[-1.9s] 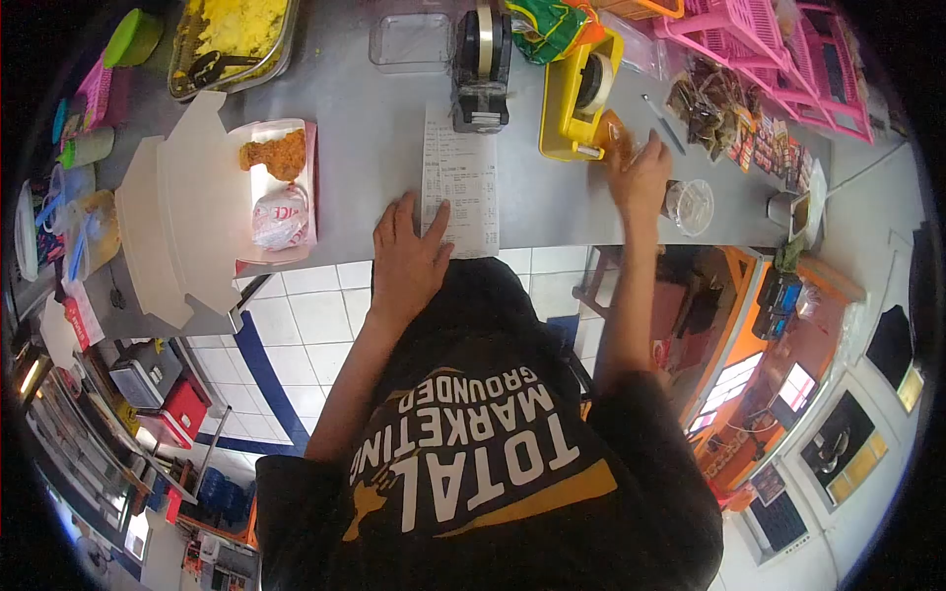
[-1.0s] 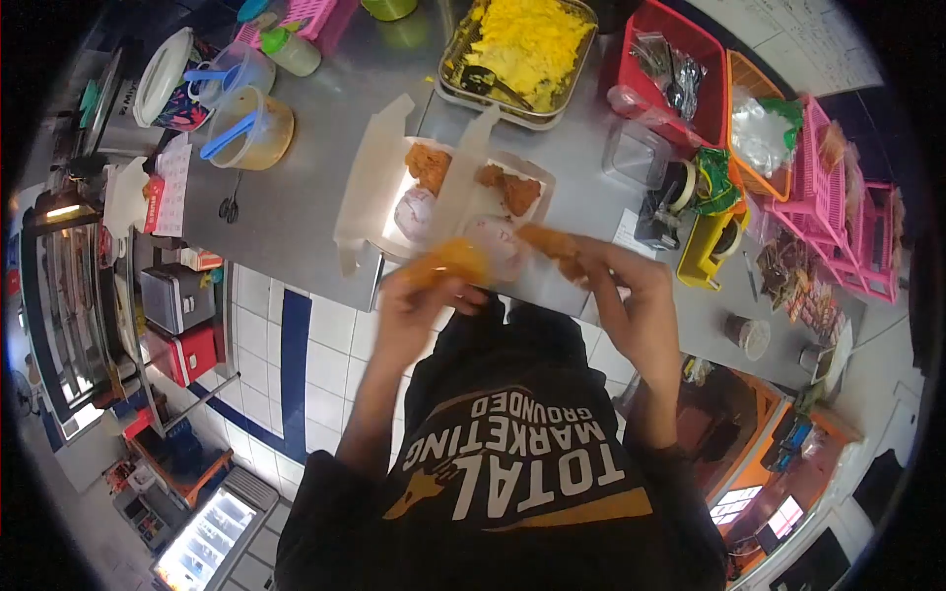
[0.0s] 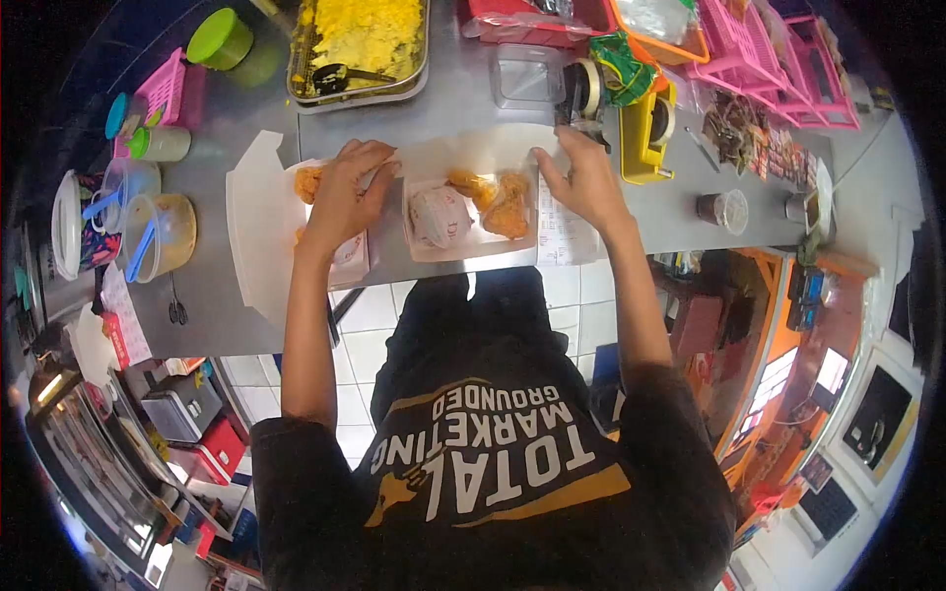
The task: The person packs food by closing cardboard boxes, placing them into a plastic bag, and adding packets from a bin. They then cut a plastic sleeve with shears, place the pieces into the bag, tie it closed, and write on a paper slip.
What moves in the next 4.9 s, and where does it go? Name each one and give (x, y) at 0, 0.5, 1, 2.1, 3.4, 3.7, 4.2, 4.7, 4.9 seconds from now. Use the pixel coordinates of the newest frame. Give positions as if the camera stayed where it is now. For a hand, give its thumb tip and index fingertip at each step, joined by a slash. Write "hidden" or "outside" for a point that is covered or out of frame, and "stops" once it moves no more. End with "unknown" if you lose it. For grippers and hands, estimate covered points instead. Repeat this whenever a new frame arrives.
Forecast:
left hand: (392, 169)/(397, 158) (406, 140)/(415, 133) (416, 202)/(424, 184) (410, 211)/(408, 198) (416, 224)/(412, 194) (445, 245)/(455, 179) (445, 247)/(477, 187) (459, 252)/(490, 212) (466, 245)/(496, 208)
right hand: (547, 151)/(551, 133) (539, 128)/(524, 131) (551, 194)/(542, 171) (545, 239)/(532, 186) (529, 207)/(526, 188) (529, 241)/(535, 213) (510, 243)/(539, 210) (533, 254)/(533, 222) (543, 239)/(548, 214)

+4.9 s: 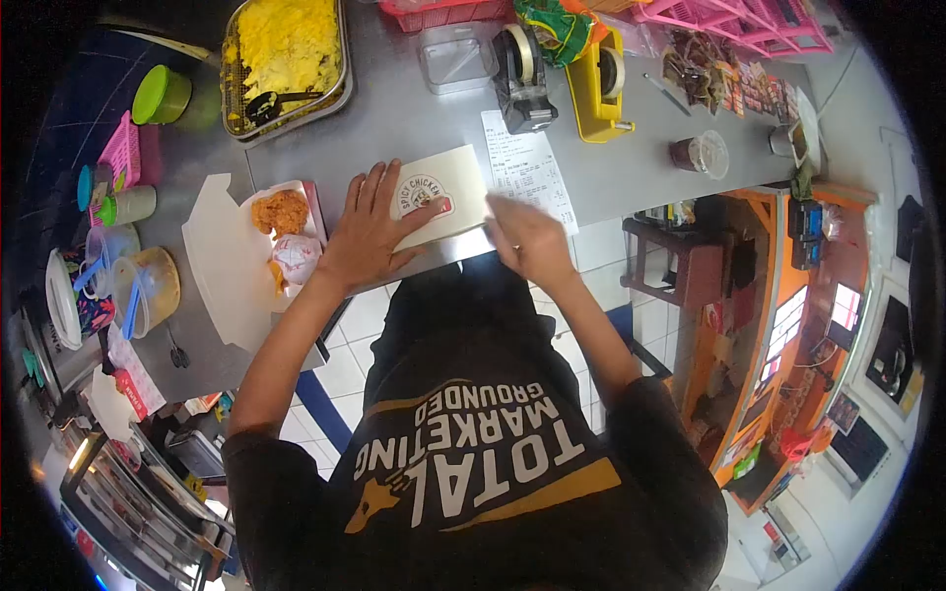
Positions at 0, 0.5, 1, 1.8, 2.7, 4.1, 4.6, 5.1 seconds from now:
white and red cardboard meal box: (426, 198) (429, 197) (432, 179) (430, 178) (393, 136) stops
white and red cardboard meal box: (282, 244) (282, 244) (282, 244) (282, 244) (326, 313) (377, 252) (374, 266) (389, 261)
piece of clear tape: hidden (532, 116) (528, 168) (456, 208) hidden hidden hidden hidden
left hand: (421, 243)/(442, 199) (420, 242)/(443, 201) (432, 224)/(441, 177) (430, 223)/(437, 176) (305, 349)/(305, 334) (315, 227)/(324, 218) (331, 263)/(341, 257) (344, 282)/(337, 258)
right hand: (500, 220)/(498, 194) (542, 109)/(535, 111) (521, 171)/(518, 170) (458, 219)/(469, 199) (385, 261)/(378, 221) (423, 174)/(426, 168) (429, 208)/(419, 192) (457, 223)/(449, 200)

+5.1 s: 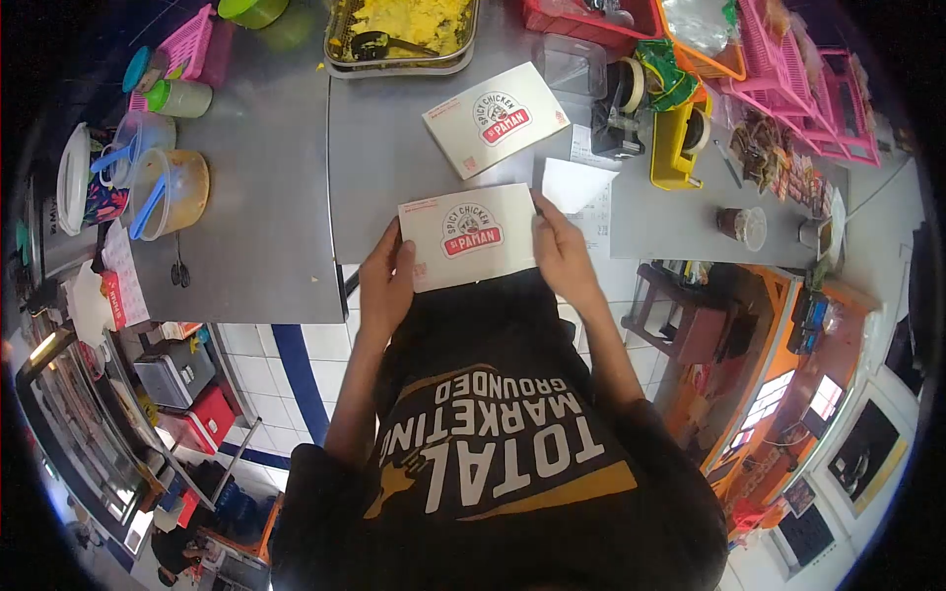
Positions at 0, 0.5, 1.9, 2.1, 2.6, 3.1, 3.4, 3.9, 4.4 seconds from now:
white and red cardboard meal box: (469, 236) (469, 238) (482, 232) (489, 231) (480, 231) stops
left hand: (406, 244)/(402, 218) (409, 249)/(403, 219) (444, 259)/(465, 205) (438, 243)/(430, 197) (410, 249)/(411, 229) (409, 245)/(410, 229) (407, 246)/(407, 228) (409, 245)/(408, 224) (431, 253)/(415, 209)
right hand: (540, 221)/(534, 198) (539, 225)/(534, 196) (542, 235)/(542, 193) (559, 206)/(550, 186) (555, 204)/(530, 198) (548, 205)/(521, 196) (539, 192)/(524, 201) (534, 205)/(527, 193) (548, 246)/(545, 224)

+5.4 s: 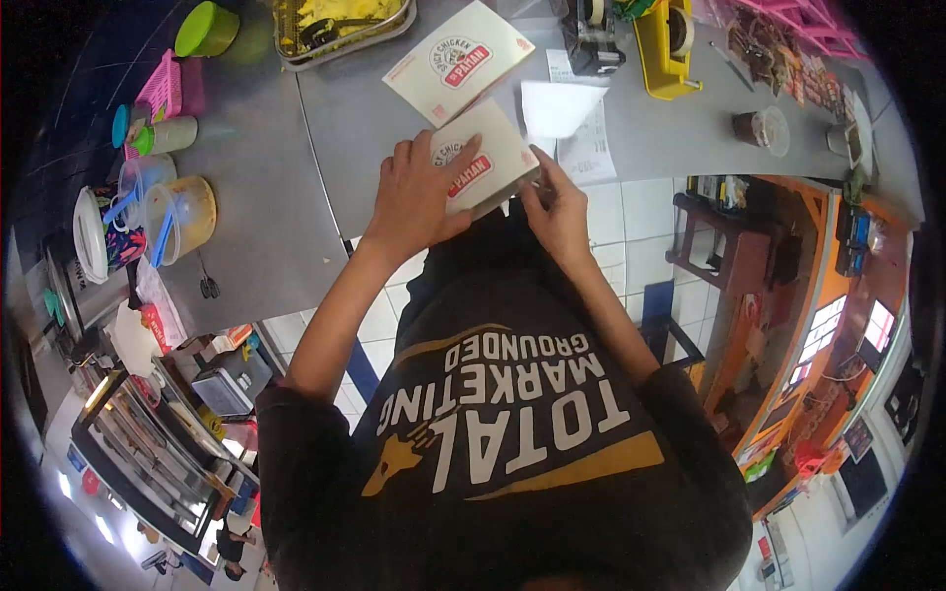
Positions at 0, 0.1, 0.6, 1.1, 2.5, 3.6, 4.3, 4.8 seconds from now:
piece of clear tape: hidden hidden hidden hidden (595, 148) (506, 190) (494, 176) (499, 173)
left hand: (465, 210)/(478, 143) (468, 210)/(478, 140) (467, 206)/(492, 156) (474, 205)/(498, 162) (473, 203)/(488, 157) (477, 203)/(493, 157) (476, 208)/(483, 154) (482, 208)/(475, 149)
right hand: (526, 184)/(533, 150) (514, 189)/(536, 147) (538, 176)/(547, 151) (541, 161)/(540, 143) (606, 158)/(597, 162) (507, 196)/(508, 188) (490, 189)/(513, 186) (497, 178)/(516, 182)

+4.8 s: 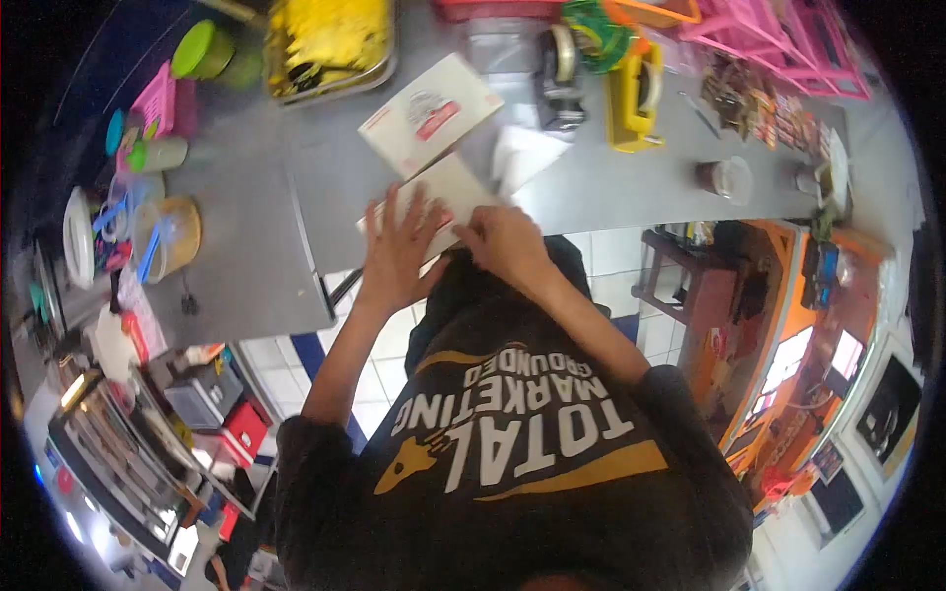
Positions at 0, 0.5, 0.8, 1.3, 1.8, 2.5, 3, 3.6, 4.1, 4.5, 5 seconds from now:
white and red cardboard meal box: (432, 207) (458, 207) (431, 215) stops
clear plastic bag: hidden (868, 180) (844, 170) (835, 167) (839, 169) hidden (834, 319) (747, 369) (679, 363) (622, 326) (612, 343)
left hand: (443, 258)/(439, 204) (483, 232)/(419, 205) (606, 242)/(577, 220) (695, 205)/(677, 183) (686, 209)/(672, 190) (662, 255)/(652, 255) (806, 370)/(813, 281) (696, 412)/(693, 406) (658, 346)/(653, 352) (562, 326)/(560, 330) (580, 348)/(568, 344)
right hand: (457, 232)/(475, 236) (860, 202)/(859, 203) (839, 169)/(839, 169) (828, 158)/(830, 163) (835, 159)/(834, 161) unknown

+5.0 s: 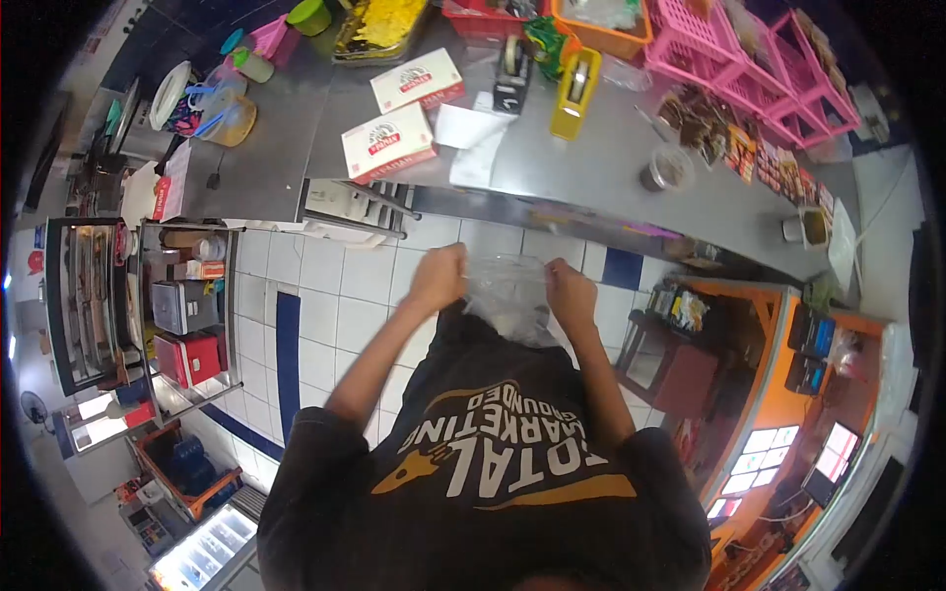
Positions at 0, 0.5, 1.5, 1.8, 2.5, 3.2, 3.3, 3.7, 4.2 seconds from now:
white and red cardboard meal box: (415, 81) (415, 81) (415, 81) (415, 81) (415, 81) (415, 81) (415, 81) (427, 79) (578, 27)
white and red cardboard meal box: (389, 143) (393, 137) (529, 157) (529, 122) (519, 124) (549, 86) (549, 86) (549, 86) hidden
clear plastic bag: (507, 295) (489, 257) (525, 200) (519, 184) (507, 154) (551, 146) (551, 124) (536, 106) hidden
left hand: (470, 285)/(457, 273) (384, 167)/(395, 111) (536, 153)/(497, 150) (544, 114)/(535, 128) (517, 179)/(537, 123) (448, 161)/(483, 128) (458, 111)/(488, 86) (423, 102)/(425, 50) (557, 55)/outside
right hand: (547, 284)/(555, 270) (529, 230)/(540, 235) (526, 286)/(527, 291) (514, 273)/(515, 271) (568, 168)/(571, 159) (654, 83)/(647, 97) (657, 73)/(647, 87) (626, 69)/(615, 80) (642, 82)/(630, 85)

